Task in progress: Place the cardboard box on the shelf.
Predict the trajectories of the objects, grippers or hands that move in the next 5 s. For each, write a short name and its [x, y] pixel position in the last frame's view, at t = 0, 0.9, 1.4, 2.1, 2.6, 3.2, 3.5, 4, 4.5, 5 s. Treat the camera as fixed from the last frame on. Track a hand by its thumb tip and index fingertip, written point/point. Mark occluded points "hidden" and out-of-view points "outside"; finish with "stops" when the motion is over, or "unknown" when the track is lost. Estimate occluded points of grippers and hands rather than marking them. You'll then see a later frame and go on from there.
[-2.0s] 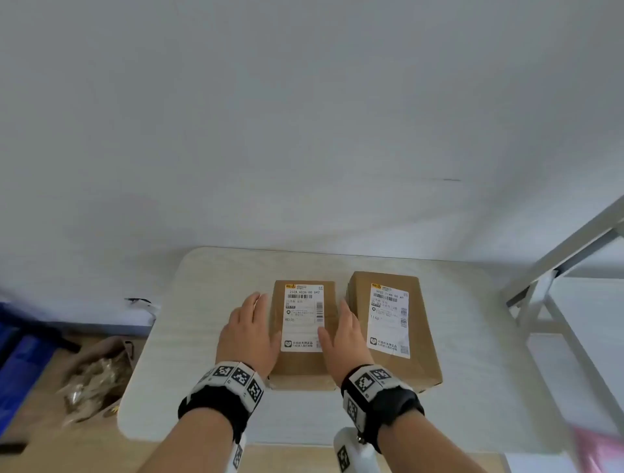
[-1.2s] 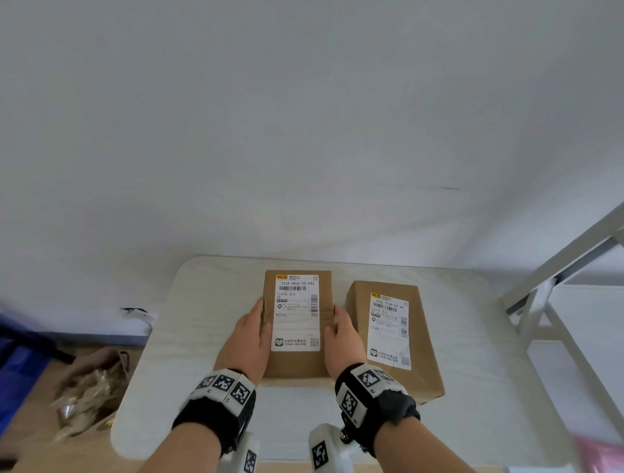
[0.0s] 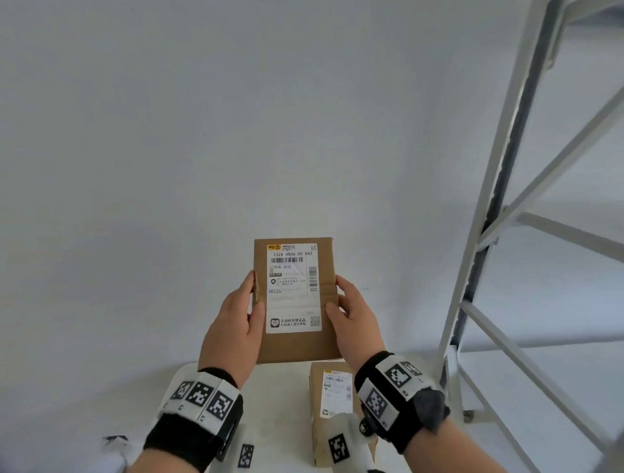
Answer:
cardboard box with shipping label and red writing: [295, 299] outside outside outside outside outside outside outside outside outside
left hand: [263, 299]/[256, 270] outside unknown
right hand: [331, 302]/[326, 274] outside unknown

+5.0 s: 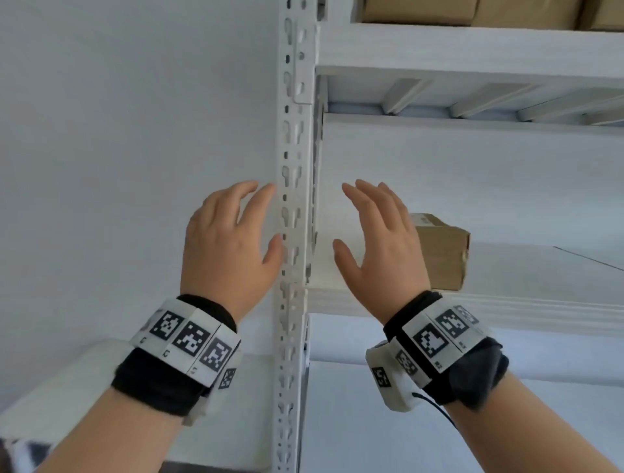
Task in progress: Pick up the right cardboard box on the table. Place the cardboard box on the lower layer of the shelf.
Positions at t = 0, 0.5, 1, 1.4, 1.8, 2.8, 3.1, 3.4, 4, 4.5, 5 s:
cardboard box with shipping label: [182, 375] [182, 375] [182, 375] [182, 375] [182, 375] [180, 373] [181, 371] [180, 354] [173, 305] [134, 282] [55, 340]
left hand: [274, 235]/[267, 191] [7, 317]/[13, 264] [65, 329]/[78, 294] [110, 328]/[120, 301] [142, 350]/[151, 327] [164, 366]/[171, 356] [163, 366]/[171, 356] [162, 351]/[170, 340] [153, 304]/[158, 290] [110, 284]/[114, 265] [28, 337]/[44, 308]
right hand: [338, 240]/[347, 189] [83, 332]/[104, 275] [129, 333]/[143, 296] [156, 329]/[171, 299] [177, 348]/[192, 325] [196, 376]/[211, 369] [196, 374]/[210, 367] [196, 360]/[206, 350] [196, 313]/[203, 298] [170, 291]/[173, 269] [95, 359]/[116, 323]

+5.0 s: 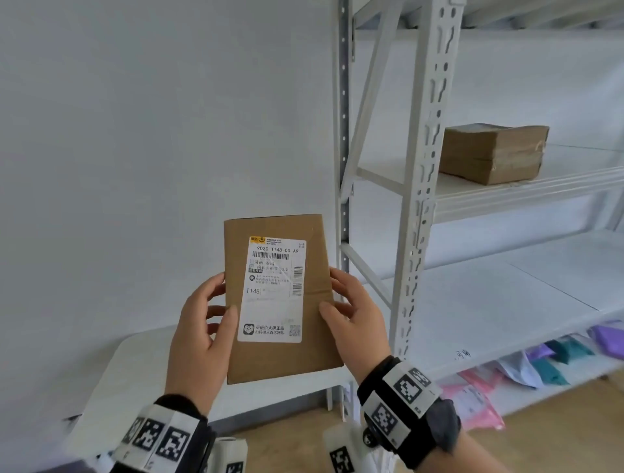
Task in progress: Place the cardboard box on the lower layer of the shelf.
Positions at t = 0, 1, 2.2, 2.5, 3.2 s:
cardboard box with shipping label: [280, 297] outside [491, 283] [463, 295] [439, 313]
left hand: [237, 307]/[231, 277] [621, 320]/[606, 282] [474, 282]/[465, 268] [450, 288]/[441, 278] [427, 306]/[415, 298]
right hand: [323, 303]/[321, 268] outside [526, 283]/[515, 266] [493, 295]/[480, 277] [464, 305]/[453, 292]

